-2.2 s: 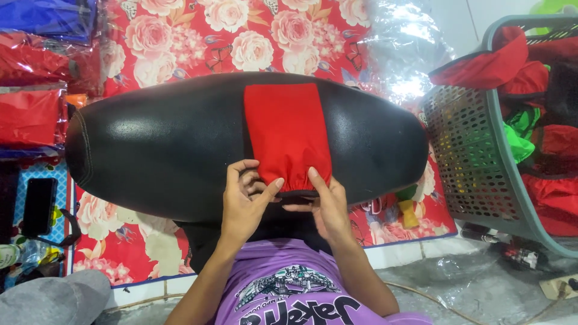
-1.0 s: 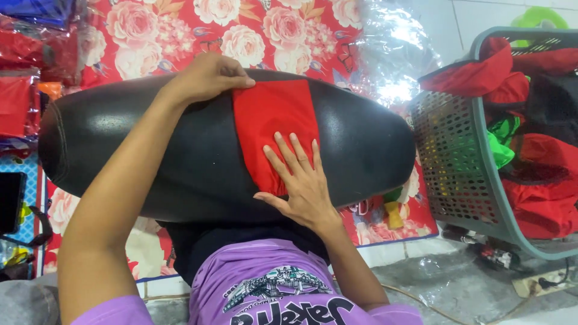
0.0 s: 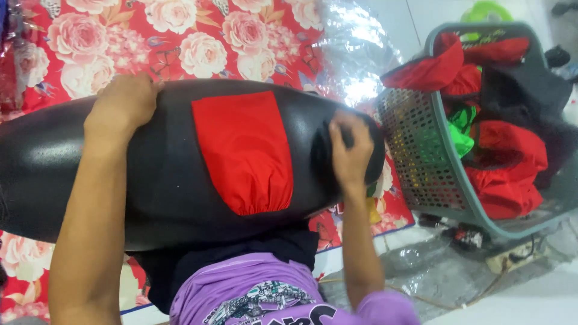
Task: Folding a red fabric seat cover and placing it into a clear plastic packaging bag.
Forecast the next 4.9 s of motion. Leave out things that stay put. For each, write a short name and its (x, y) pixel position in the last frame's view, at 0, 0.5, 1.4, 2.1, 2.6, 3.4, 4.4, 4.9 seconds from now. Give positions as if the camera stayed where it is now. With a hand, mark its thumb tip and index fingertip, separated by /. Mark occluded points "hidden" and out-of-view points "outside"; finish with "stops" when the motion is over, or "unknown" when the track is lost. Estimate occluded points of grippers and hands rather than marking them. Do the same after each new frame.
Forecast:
clear plastic packaging bag: hidden hidden hidden (351, 46) (332, 12) outside (69, 208) (131, 214)
left hand: (158, 83)/(146, 95) (163, 93)/(159, 97) (168, 90)/(168, 80) (165, 86)/(163, 75) (162, 46)/(164, 37) (123, 6)/outside outside outside
right hand: (335, 125)/(335, 119) (344, 94)/(350, 84) (327, 78)/(330, 77) (343, 69)/(344, 69) outside (159, 55)/(157, 23) outside (88, 104)/(88, 90)

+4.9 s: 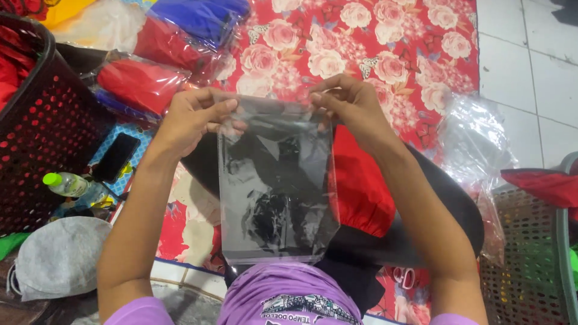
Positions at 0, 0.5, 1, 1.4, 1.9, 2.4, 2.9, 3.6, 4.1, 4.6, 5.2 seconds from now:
red fabric seat cover: (361, 185) (361, 185) (361, 185) (361, 185) (361, 185) (361, 185) (361, 185) (363, 178) (368, 180) (377, 212) (383, 226)
clear plastic packaging bag: (277, 181) (275, 169) (278, 163) (273, 147) (264, 141) (264, 141) (258, 137) stops
left hand: (237, 104)/(239, 96) (232, 104)/(239, 108) (244, 94)/(243, 97) (242, 79)/(239, 69) (225, 85)/(224, 77) (226, 80)/(220, 73) (317, 208)/(317, 195) (368, 202)/(349, 199) (370, 194)/(367, 194) (393, 253)/(384, 252) (340, 215)/(333, 195)
right hand: (313, 97)/(313, 90) (312, 97)/(311, 107) (304, 88)/(306, 97) (283, 86)/(290, 65) (257, 173)/(257, 120) (354, 242)/(353, 202) (397, 243)/(393, 245) (380, 236)/(388, 227) (379, 244)/(376, 245) (408, 240)/(419, 231) (413, 250)/(430, 235)

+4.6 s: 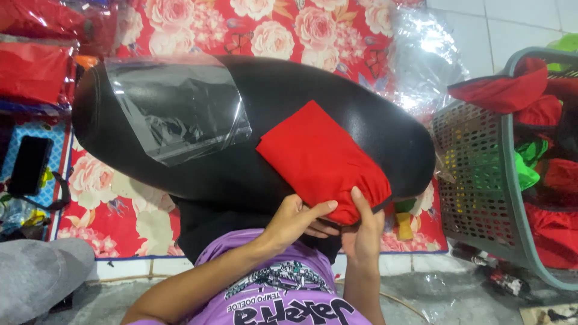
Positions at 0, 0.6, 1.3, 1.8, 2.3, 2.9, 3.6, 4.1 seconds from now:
red fabric seat cover: (323, 162) (330, 175) (324, 169) (325, 169) (325, 170) (324, 170) (319, 181) (302, 209)
left hand: (338, 204)/(334, 202) (277, 178)/(273, 155) (270, 176)/(263, 167) (264, 169)/(266, 171) (267, 167)/(263, 171) (265, 166)/(265, 164) (259, 174)/(291, 186) (273, 204)/(276, 196)
right hand: (355, 186)/(367, 172) (364, 193)/(381, 172) (366, 181)/(381, 173) (369, 180)/(380, 173) (367, 181)/(380, 175) (363, 182)/(378, 175) (356, 187)/(367, 176) (344, 214)/(351, 188)

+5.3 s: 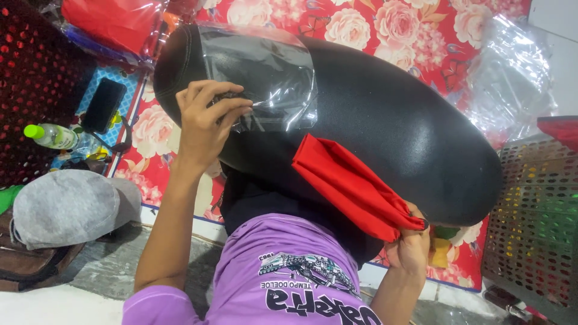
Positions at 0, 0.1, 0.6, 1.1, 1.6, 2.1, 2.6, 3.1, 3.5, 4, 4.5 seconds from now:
red fabric seat cover: (355, 188) (354, 188) (341, 185) (314, 166) (314, 162) (310, 159) (309, 146) (310, 143) (322, 146) (320, 159) (323, 162)
clear plastic packaging bag: (259, 79) (259, 78) (259, 74) (260, 73) (260, 72) (258, 71) (259, 68) (258, 68) (259, 70) (271, 86) (269, 84)
left hand: (249, 106)/(249, 104) (249, 101)/(248, 100) (252, 96)/(250, 96) (254, 85)/(252, 84) (255, 81)/(252, 78) (252, 81)/(250, 77) (255, 82)/(253, 76) (259, 119)/(262, 96) (275, 107)/(279, 109) (298, 141)/(303, 142) (289, 144)/(294, 126)
right hand: (400, 212)/(399, 204) (398, 211)/(398, 203) (385, 206)/(383, 196) (361, 191)/(356, 184) (365, 197)/(356, 183) (359, 190)/(352, 178) (348, 176)/(347, 163) (348, 173)/(346, 160) (362, 178)/(359, 164) (347, 194)/(352, 180) (342, 198)/(348, 178)

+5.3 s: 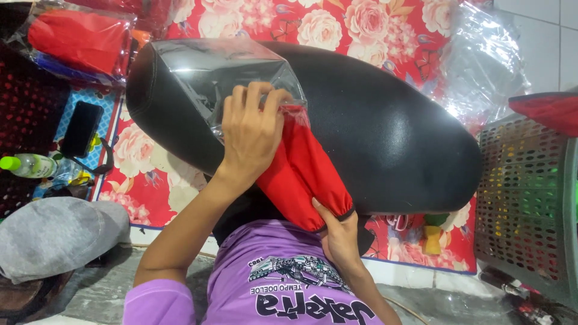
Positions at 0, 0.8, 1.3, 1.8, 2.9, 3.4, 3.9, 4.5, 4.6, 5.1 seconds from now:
red fabric seat cover: (301, 170) (300, 172) (293, 160) (295, 155) (291, 149) (285, 141) (270, 132) (286, 132) (284, 133) (258, 122)
clear plastic packaging bag: (233, 88) (254, 96) (229, 90) (223, 92) (212, 91) (214, 94) (206, 93) (204, 93) stops
left hand: (274, 101)/(283, 101) (282, 112)/(284, 89) (235, 49)/(248, 43) (184, 27)/(224, 39) (222, 57)/(208, 24) (232, 86)/(225, 47) (223, 75)/(216, 49) (240, 151)/(242, 147) (236, 149)/(239, 150) (241, 155)/(242, 158)
right hand: (313, 199)/(325, 176) (317, 199)/(328, 177) (323, 195)/(328, 171) (327, 190)/(334, 163) (324, 180)/(329, 153) (318, 172)/(324, 146) (304, 164)/(308, 144) (320, 160)/(327, 143) (318, 160)/(325, 143) (292, 150)/(300, 136)

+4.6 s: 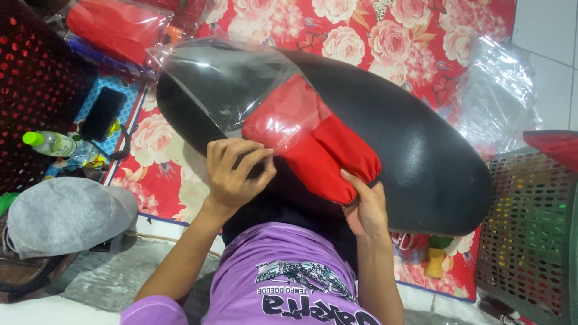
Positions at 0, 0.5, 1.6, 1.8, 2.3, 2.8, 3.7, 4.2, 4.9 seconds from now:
red fabric seat cover: (311, 140) (287, 126) (286, 123) (284, 120) (280, 113) (318, 138) (344, 134) (339, 128) (339, 128)
clear plastic packaging bag: (244, 94) (244, 96) (244, 98) (244, 96) (244, 93) (291, 114) (340, 130) stops
left hand: (266, 149)/(271, 150) (272, 155)/(272, 158) (291, 167)/(297, 179) (298, 174)/(282, 180) (295, 132)/(308, 116) (358, 173)/(368, 155) (404, 212)/(419, 197) (406, 215)/(423, 199) (401, 213)/(417, 196)
right hand: (341, 169)/(349, 153) (318, 157)/(325, 144) (345, 135)/(327, 132) (342, 130)/(322, 129) (339, 133)/(315, 128) (379, 163)/(353, 152) (413, 184)/(394, 179) (395, 183)/(384, 180) (404, 180)/(397, 178)

